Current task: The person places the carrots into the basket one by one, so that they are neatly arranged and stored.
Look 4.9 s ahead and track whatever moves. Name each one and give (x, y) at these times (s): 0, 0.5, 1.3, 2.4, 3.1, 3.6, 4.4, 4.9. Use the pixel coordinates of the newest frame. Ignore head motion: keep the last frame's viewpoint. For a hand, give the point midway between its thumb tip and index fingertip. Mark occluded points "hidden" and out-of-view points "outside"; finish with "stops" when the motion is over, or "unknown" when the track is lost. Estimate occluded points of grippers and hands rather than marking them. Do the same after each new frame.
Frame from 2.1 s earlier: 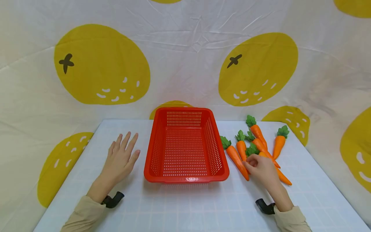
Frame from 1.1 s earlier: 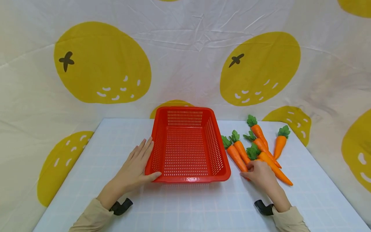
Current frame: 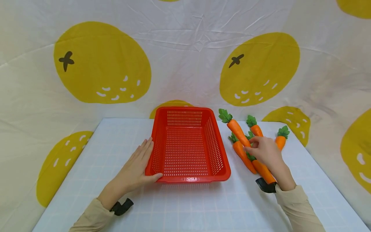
orange toy carrot with green leaves: (238, 132) (227, 114) (197, 100) (182, 117) (181, 125) (182, 128) stops
right hand: (248, 147) (240, 128) (212, 107) (195, 119) (194, 126) (196, 128) (194, 122) (198, 110)

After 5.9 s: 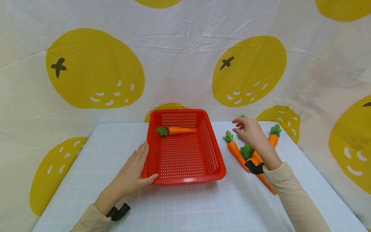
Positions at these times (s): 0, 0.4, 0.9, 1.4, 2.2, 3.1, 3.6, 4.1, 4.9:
orange toy carrot with green leaves: (237, 153) (237, 153) (236, 152) (233, 153) (234, 149) (234, 131) (225, 121) (209, 113) (184, 115)
right hand: (233, 127) (241, 151) (243, 161) (241, 164) (243, 160) (246, 140) (237, 129) (220, 119) (196, 119)

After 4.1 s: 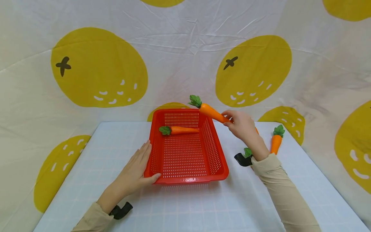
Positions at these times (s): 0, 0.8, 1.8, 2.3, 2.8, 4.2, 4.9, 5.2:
orange toy carrot with green leaves: (212, 113) (186, 114) (179, 135) (180, 136) stops
right hand: (223, 119) (198, 119) (190, 133) (189, 135) (189, 134) (236, 116) (276, 152) (277, 174)

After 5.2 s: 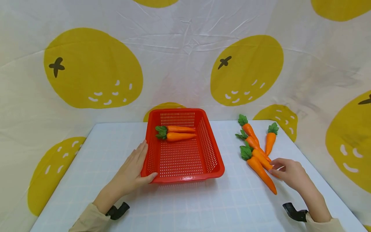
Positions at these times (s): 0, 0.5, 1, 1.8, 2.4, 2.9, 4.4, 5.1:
orange toy carrot with green leaves: (259, 170) (259, 170) (259, 170) (257, 166) (255, 160) (253, 152) (234, 128) (213, 119)
right hand: (271, 170) (270, 185) (271, 185) (271, 180) (270, 174) (268, 166) (250, 137) (231, 126)

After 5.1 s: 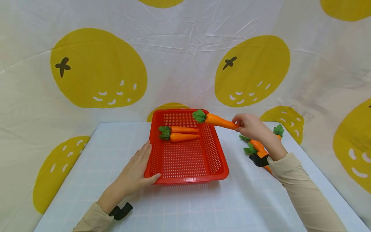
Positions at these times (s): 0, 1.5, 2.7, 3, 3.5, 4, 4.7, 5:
orange toy carrot with green leaves: (217, 121) (181, 131) (180, 143) stops
right hand: (235, 128) (197, 131) (192, 141) (193, 140) (193, 141) (193, 142) (193, 131) (200, 123)

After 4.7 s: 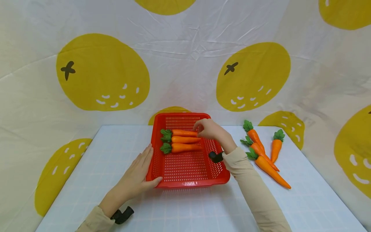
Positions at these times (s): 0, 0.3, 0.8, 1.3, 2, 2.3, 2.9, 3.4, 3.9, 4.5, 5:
orange toy carrot with green leaves: (269, 169) (269, 169) (269, 169) (269, 169) (269, 169) (269, 169) (268, 169) (268, 169) (266, 163) (258, 152) (252, 145)
right hand: (195, 134) (202, 126) (234, 123) (266, 142) (279, 177) (280, 183) (280, 182) (280, 182) (279, 176) (272, 166) (265, 158)

